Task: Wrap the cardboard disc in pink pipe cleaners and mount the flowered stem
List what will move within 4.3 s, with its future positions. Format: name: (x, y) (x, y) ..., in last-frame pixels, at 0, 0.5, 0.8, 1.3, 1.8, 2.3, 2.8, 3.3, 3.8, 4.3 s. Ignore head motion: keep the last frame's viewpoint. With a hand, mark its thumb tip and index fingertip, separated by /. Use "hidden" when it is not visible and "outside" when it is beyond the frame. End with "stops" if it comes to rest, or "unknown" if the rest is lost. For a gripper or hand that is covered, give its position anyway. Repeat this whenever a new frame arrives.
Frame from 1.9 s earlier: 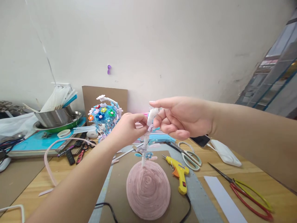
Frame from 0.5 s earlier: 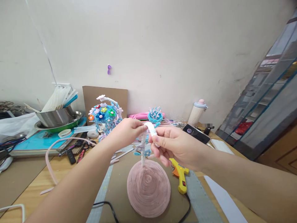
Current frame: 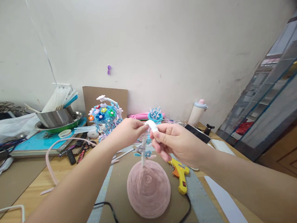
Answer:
blue pipe-cleaner jellyfish dome: (155, 116) (155, 116) (155, 116) (155, 116) (157, 115) (184, 130) (186, 180) (169, 172) (162, 145) (167, 162)
left hand: (148, 126)/(145, 136) (150, 126)/(145, 137) (150, 126)/(145, 137) (150, 123)/(143, 134) (118, 146)/(120, 139) (136, 172)/(142, 157) (181, 199)/(161, 152) (168, 187)/(142, 145) (161, 151)/(143, 125) (171, 168)/(148, 130)
right hand: (148, 131)/(156, 142) (150, 128)/(156, 138) (150, 122)/(153, 132) (175, 108)/(174, 110) (159, 118)/(158, 115) (195, 135)/(185, 135) (202, 182)/(189, 182) (203, 193)/(180, 175) (198, 155)/(187, 140) (177, 167)/(163, 127)

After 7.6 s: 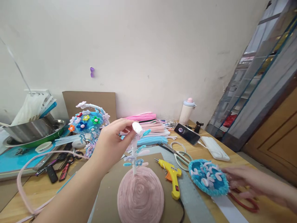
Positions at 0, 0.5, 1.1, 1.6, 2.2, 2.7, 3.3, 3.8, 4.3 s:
pink disc stand with white flowered stem: (139, 182) (137, 183) (132, 187) (132, 188) (133, 188) (134, 188) (135, 188) (137, 188) (134, 184)
blue pipe-cleaner jellyfish dome: (210, 174) (204, 183) stops
left hand: (134, 130)/(139, 128) (132, 130)/(137, 133) (133, 132)/(134, 138) (130, 134)/(128, 146) (128, 134)/(132, 139) (128, 132)/(132, 138) (130, 134)/(134, 137) (128, 131)/(130, 123) (114, 177)/(109, 160)

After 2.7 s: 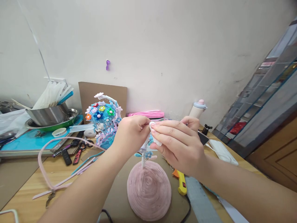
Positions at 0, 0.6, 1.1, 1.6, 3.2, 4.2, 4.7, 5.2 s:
pink disc stand with white flowered stem: (148, 177) (148, 177) (149, 177) (142, 175) (142, 175) (139, 177) stops
blue pipe-cleaner jellyfish dome: (216, 181) (216, 181) (216, 181) (216, 181) (168, 156) (174, 162) (176, 165) (173, 170)
left hand: (147, 124)/(150, 130) (148, 126)/(152, 129) (148, 123)/(149, 116) (127, 165)/(121, 149) (99, 138)/(100, 127) (167, 138)/(174, 138) (171, 142)/(179, 145) (158, 143)/(174, 150)
right hand: (152, 140)/(151, 136) (151, 143)/(153, 138) (205, 156)/(199, 145) (243, 186)/(242, 175) (195, 147)/(187, 163) (198, 151)/(195, 163) (200, 153)/(198, 166) (195, 156)/(196, 172)

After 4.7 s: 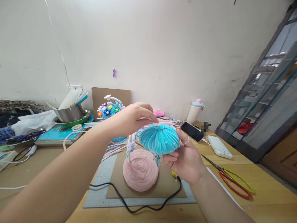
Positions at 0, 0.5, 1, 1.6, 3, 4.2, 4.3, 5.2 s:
blue pipe-cleaner jellyfish dome: (159, 139) (157, 143) (154, 141) (148, 137) (214, 162) (206, 158) stops
yellow hot glue gun: (174, 174) (174, 174) (174, 174) (174, 174) (174, 174) hidden hidden (44, 165)
left hand: (153, 121)/(159, 124) (146, 123)/(156, 128) (146, 122)/(157, 127) (142, 119)/(153, 123) (101, 149)/(97, 144) unknown
right hand: (175, 130)/(173, 139) (172, 133)/(172, 143) (170, 133)/(171, 144) (163, 129)/(162, 139) (212, 173)/(210, 171) (237, 193)/(232, 184) (231, 193)/(226, 184) (173, 176)/(167, 164)

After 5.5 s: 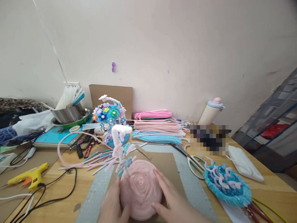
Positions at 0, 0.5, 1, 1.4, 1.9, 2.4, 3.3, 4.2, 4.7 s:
pink disc stand with white flowered stem: (138, 178) (146, 179) (154, 193) (153, 192) (150, 180) (147, 190) (151, 209) (147, 206) (148, 205)
left hand: (123, 198)/(122, 176) (127, 183)/(130, 165) (136, 178)/(140, 164) (137, 219)/(142, 194) (155, 197)/(152, 170) outside/(156, 185) (158, 158)/(137, 169) (168, 146)/(159, 148) (172, 154)/(162, 155)
right hand: (157, 208)/(154, 172) (168, 190)/(167, 175) (181, 187)/(178, 195) (181, 181)/(172, 182) (189, 175)/(183, 172) (190, 147)/(183, 149) (156, 171)/(156, 169) (159, 170)/(159, 169) (169, 168)/(167, 172)

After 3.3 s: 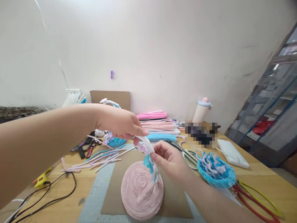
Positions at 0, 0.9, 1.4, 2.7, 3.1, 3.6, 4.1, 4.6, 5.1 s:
left hand: (149, 139)/(134, 148) (157, 131)/(151, 134) (160, 137)/(153, 140) (155, 133)/(159, 136) (153, 133)/(162, 134) (147, 130)/(153, 133) (147, 132)/(154, 136) (141, 137)/(150, 139) (140, 141)/(149, 143)
right hand: (149, 153)/(151, 155) (153, 155)/(153, 156) (160, 152)/(160, 157) (158, 149)/(161, 150) (162, 150)/(162, 151) (163, 148)/(162, 151) (164, 149)/(164, 153) (165, 149)/(163, 152) (165, 150)/(165, 154)

